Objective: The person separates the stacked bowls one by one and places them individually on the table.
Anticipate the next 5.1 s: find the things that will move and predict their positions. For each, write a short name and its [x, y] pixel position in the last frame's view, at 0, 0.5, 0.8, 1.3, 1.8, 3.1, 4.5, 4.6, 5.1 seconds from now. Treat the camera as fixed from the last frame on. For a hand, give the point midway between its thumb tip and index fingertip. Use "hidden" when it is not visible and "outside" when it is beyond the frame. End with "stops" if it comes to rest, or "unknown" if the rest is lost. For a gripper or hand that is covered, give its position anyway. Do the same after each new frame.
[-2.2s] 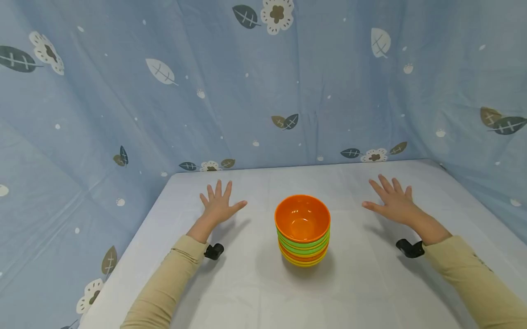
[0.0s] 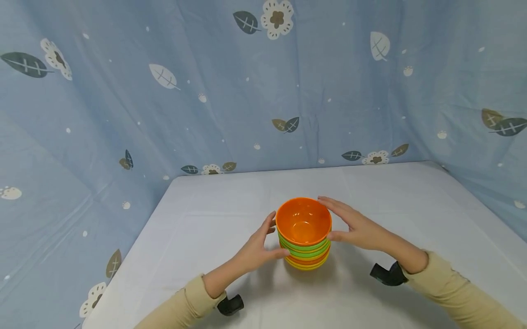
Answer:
orange plastic bowl: [304, 222] [304, 222] [303, 221] [303, 221] [306, 215] [342, 181] [377, 170] [379, 171] [382, 172]

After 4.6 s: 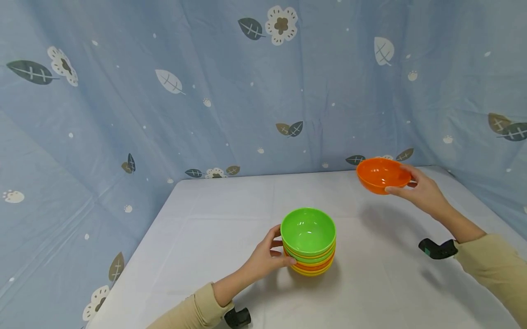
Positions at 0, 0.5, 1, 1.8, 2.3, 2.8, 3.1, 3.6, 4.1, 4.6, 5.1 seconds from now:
orange plastic bowl: [384, 175] [387, 176] [390, 178] [394, 185] [395, 189] stops
right hand: [395, 177] [399, 178] [401, 179] [406, 186] [407, 191] [407, 194] [407, 193] [408, 192] [411, 191] [411, 188] [394, 189]

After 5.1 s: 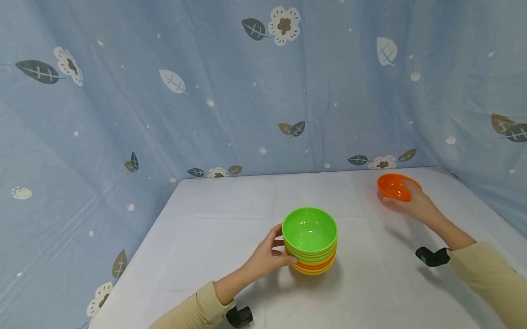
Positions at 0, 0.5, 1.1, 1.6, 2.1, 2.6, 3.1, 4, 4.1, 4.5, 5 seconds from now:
green plastic bowl: [310, 230] [310, 230] [310, 230] [310, 230] [310, 230] [310, 230] [310, 230] [310, 230] [310, 230] [312, 227] [317, 216]
right hand: [396, 189] [380, 196] [359, 205] [340, 217] [328, 225] [323, 228] [318, 233] [320, 235] [320, 234] [322, 231] [327, 220]

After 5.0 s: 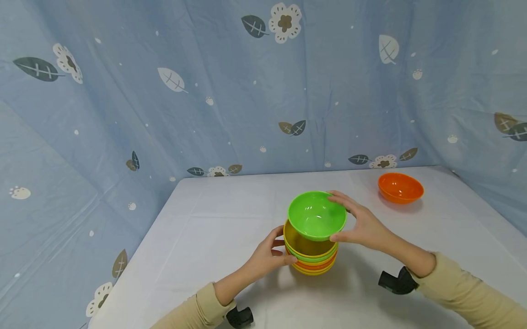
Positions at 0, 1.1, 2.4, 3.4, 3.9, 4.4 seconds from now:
green plastic bowl: [317, 216] [337, 190] [340, 186] [337, 189] stops
right hand: [328, 220] [347, 193] stops

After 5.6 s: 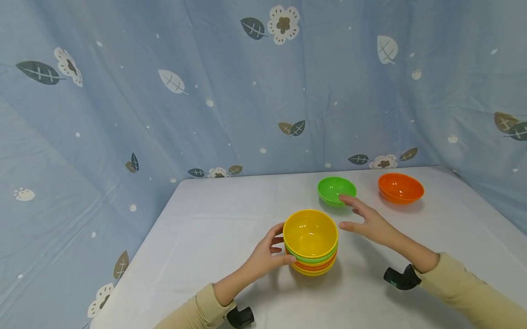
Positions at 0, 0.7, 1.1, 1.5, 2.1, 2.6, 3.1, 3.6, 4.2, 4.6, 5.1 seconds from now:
yellow plastic bowl: [310, 234] [310, 234] [310, 234] [310, 234] [310, 233] [309, 230] [308, 227] [300, 210] [284, 192] [280, 188] [278, 185]
left hand: [291, 240] [290, 233] [293, 231] [298, 232] [299, 233] unknown
right hand: [339, 212] [329, 235] [327, 239] stops

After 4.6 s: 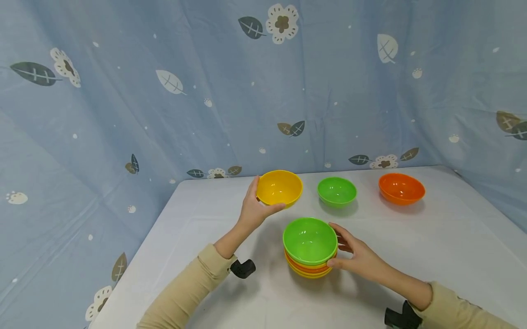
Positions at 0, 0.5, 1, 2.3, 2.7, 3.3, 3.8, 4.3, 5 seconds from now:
left hand: [269, 190] [268, 187] [266, 188] [269, 195] [266, 196] [266, 195] [264, 195] [266, 200] [285, 224]

